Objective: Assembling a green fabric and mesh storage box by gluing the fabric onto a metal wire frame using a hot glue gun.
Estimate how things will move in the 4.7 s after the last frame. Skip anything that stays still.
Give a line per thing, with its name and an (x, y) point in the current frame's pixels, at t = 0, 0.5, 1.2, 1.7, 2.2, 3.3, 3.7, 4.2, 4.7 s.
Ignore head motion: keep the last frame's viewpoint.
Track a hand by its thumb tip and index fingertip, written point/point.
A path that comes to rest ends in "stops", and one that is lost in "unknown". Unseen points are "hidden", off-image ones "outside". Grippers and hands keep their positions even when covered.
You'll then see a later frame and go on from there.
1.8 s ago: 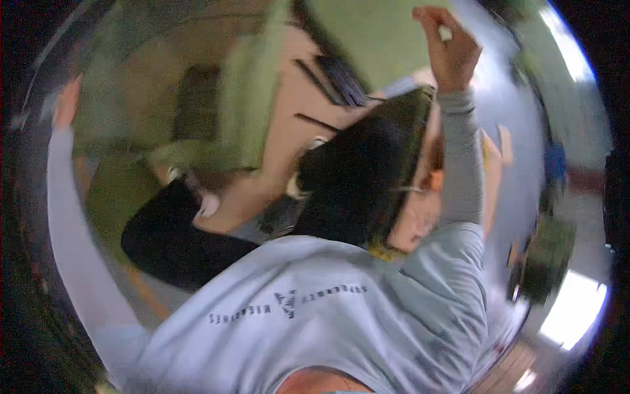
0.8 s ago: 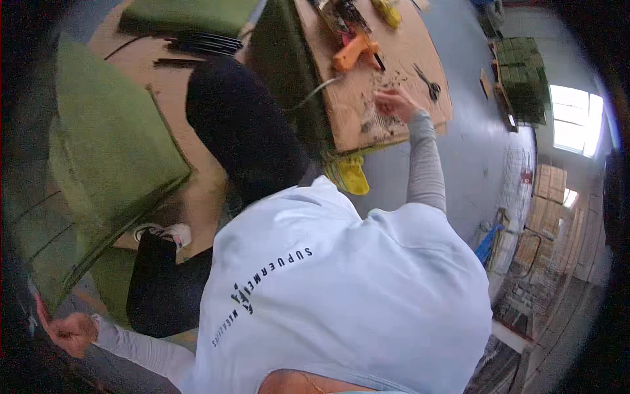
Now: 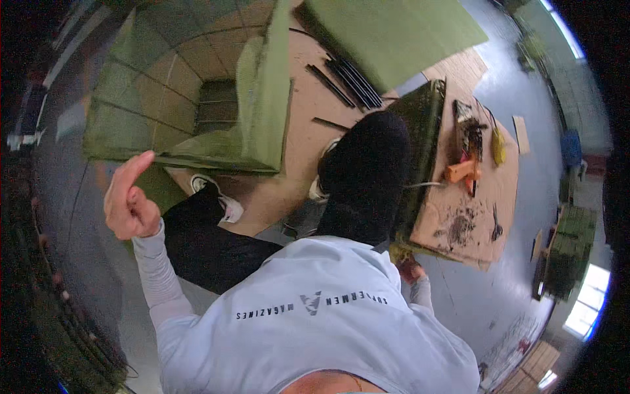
green fabric-covered wire-frame box: (197, 89) (173, 108) (170, 120) (170, 120) (170, 120) (181, 105) (181, 104) (181, 109) (183, 110)
left hand: (130, 190)/(139, 156) (151, 179)/(157, 159) (324, 216)/(293, 140) (398, 268)/(397, 148) (223, 139)/(193, 119) (248, 171)/(246, 151) (248, 166)/(245, 152) (231, 156)/(222, 140) (215, 165)/(212, 149)
right hand: (407, 259)/(401, 257) (413, 260)/(412, 258) (287, 183)/(260, 165) (409, 172)/(338, 110) (381, 188)/(311, 120) (283, 158)/(255, 143) (269, 155)/(248, 137) (242, 143)/(234, 131) (264, 172)/(240, 139)

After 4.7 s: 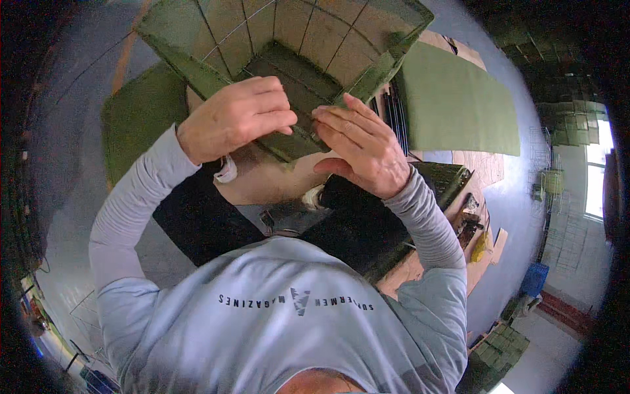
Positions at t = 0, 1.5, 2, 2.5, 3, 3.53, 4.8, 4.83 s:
green fabric-covered wire-frame box: (287, 61) (285, 51) (284, 48) (283, 44) (264, 56) (261, 59) (283, 112) (285, 113)
left hand: (278, 132)/(291, 117) (336, 182)/(317, 113) (349, 159)/(339, 93) (332, 138)/(340, 113) (246, 139)/(249, 101) (265, 122)/(257, 91) (329, 205)/(327, 180) (330, 207)/(328, 182)
right hand: (320, 168)/(321, 127) (329, 154)/(334, 102) (378, 99)/(371, 57) (351, 72)/(360, 72) (289, 118)/(280, 87) (316, 56)/(307, 48) (365, 188)/(360, 159) (365, 188)/(360, 160)

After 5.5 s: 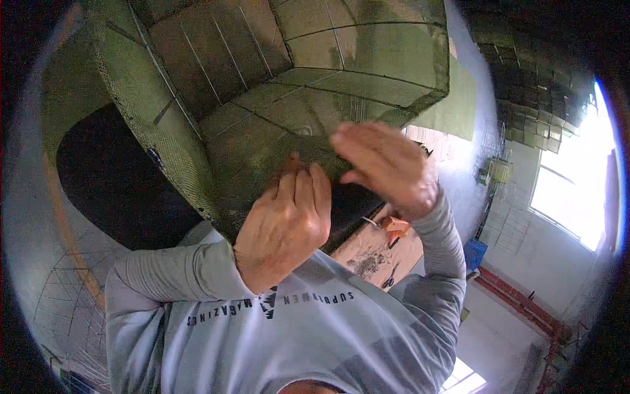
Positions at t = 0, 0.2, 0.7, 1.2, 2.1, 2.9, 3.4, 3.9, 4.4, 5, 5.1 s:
green fabric-covered wire-frame box: (261, 81) (261, 81) (260, 74) (269, 66) (266, 106) (267, 118) (271, 117) (266, 106) (273, 104) (274, 99) (271, 97)
left hand: (306, 199)/(310, 166) (308, 192)/(308, 162) (303, 191)/(308, 166) (270, 240)/(247, 196) (223, 249)/(225, 236) (197, 234)/(222, 216) (202, 246)/(233, 216) (204, 253)/(209, 198) (210, 228)/(210, 195) (192, 239)/(208, 192) (195, 225)/(205, 196)
right hand: (350, 180)/(347, 147) (371, 169)/(379, 133) (335, 185)/(335, 139) (302, 173)/(306, 130) (293, 226)/(282, 210) (266, 244)/(255, 228) (259, 250)/(248, 221) (262, 210)/(254, 179) (264, 198)/(255, 161) (243, 210)/(232, 173) (244, 209)/(234, 185)

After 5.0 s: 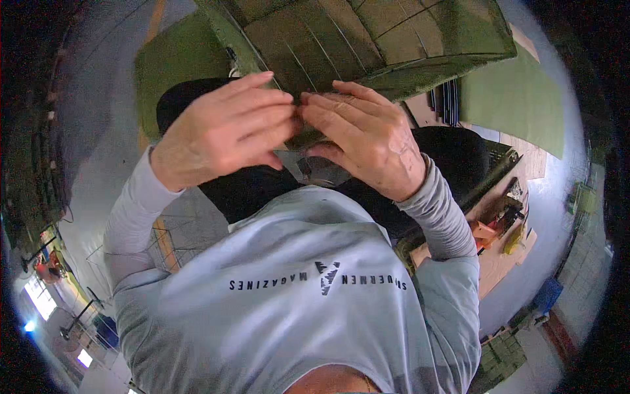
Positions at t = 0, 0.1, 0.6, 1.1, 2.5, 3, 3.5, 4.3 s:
green fabric-covered wire-frame box: (345, 47) (342, 46) (341, 46) (321, 17) outside outside outside outside
left hand: (264, 169)/(286, 121) (271, 159)/(283, 127) (283, 166)/(282, 141) (276, 86)/(256, 75) (304, 46)/(310, 31) (332, 35)/(318, 37) (331, 29)/(320, 28) (325, 30)/(307, 38)
right hand: (319, 152)/(309, 105) (320, 148)/(310, 117) (328, 154)/(327, 130) (312, 54)/(315, 36) (363, 14)/(354, 4) (377, 22)/(365, 9) (359, 21)/(345, 14) (316, 10)/(346, 20)

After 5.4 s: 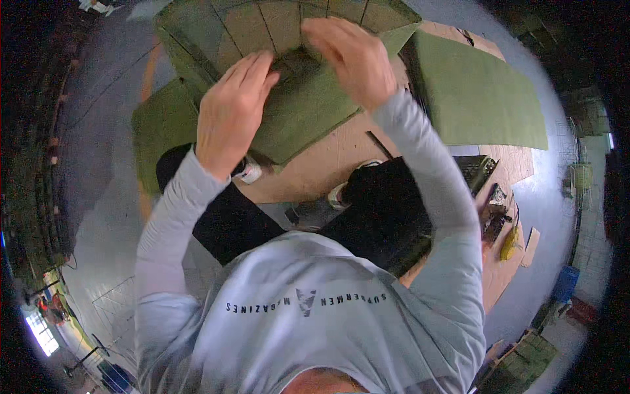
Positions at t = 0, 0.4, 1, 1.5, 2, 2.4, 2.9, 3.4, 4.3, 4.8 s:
green fabric-covered wire-frame box: (285, 64) (280, 67) (274, 69) (294, 56) (301, 63) (304, 60) (316, 70) (299, 66) (308, 60) (303, 58)
left hand: (279, 84)/(274, 64) (294, 87)/(286, 85) (245, 132)/(241, 107) (357, 125)/(338, 124) (272, 109)/(276, 73) (312, 100)/(300, 88) (333, 77)/(330, 79) (285, 94)/(290, 79) (344, 88)/(315, 91) (299, 93)/(294, 67)
right hand: (308, 59)/(305, 43) (285, 75)/(299, 62) (350, 40)/(348, 33) (371, 12)/(386, 17) (308, 120)/(307, 92) (347, 114)/(349, 98) (358, 90)/(361, 89) (324, 102)/(340, 100) (357, 95)/(360, 93) (316, 96)/(327, 84)

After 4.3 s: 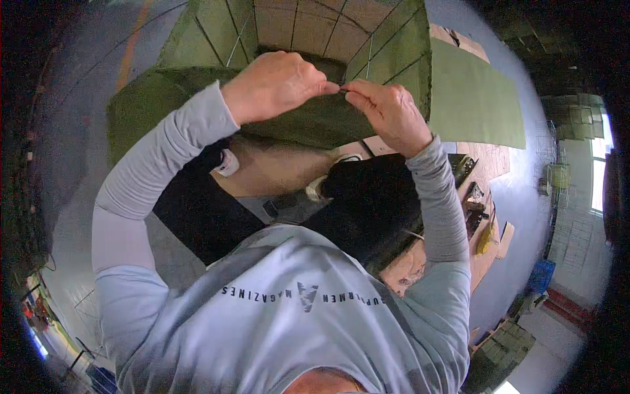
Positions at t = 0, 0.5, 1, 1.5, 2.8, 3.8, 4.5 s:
green fabric-covered wire-frame box: (300, 57) (297, 55) (296, 52) (306, 59) (305, 83) (294, 80) (295, 48)
left hand: (337, 89)/(305, 89) (291, 92)/(286, 64) (307, 59)/(307, 60) (213, 80)/(208, 72) (177, 140)/(177, 124) (192, 146)/(191, 128) (217, 101)/(208, 91)
right hand: (348, 96)/(350, 93) (307, 96)/(319, 84) (299, 90)/(302, 81) (391, 127)/(395, 107) (388, 185)/(392, 171) (429, 134)/(442, 157) (424, 69)/(435, 79)

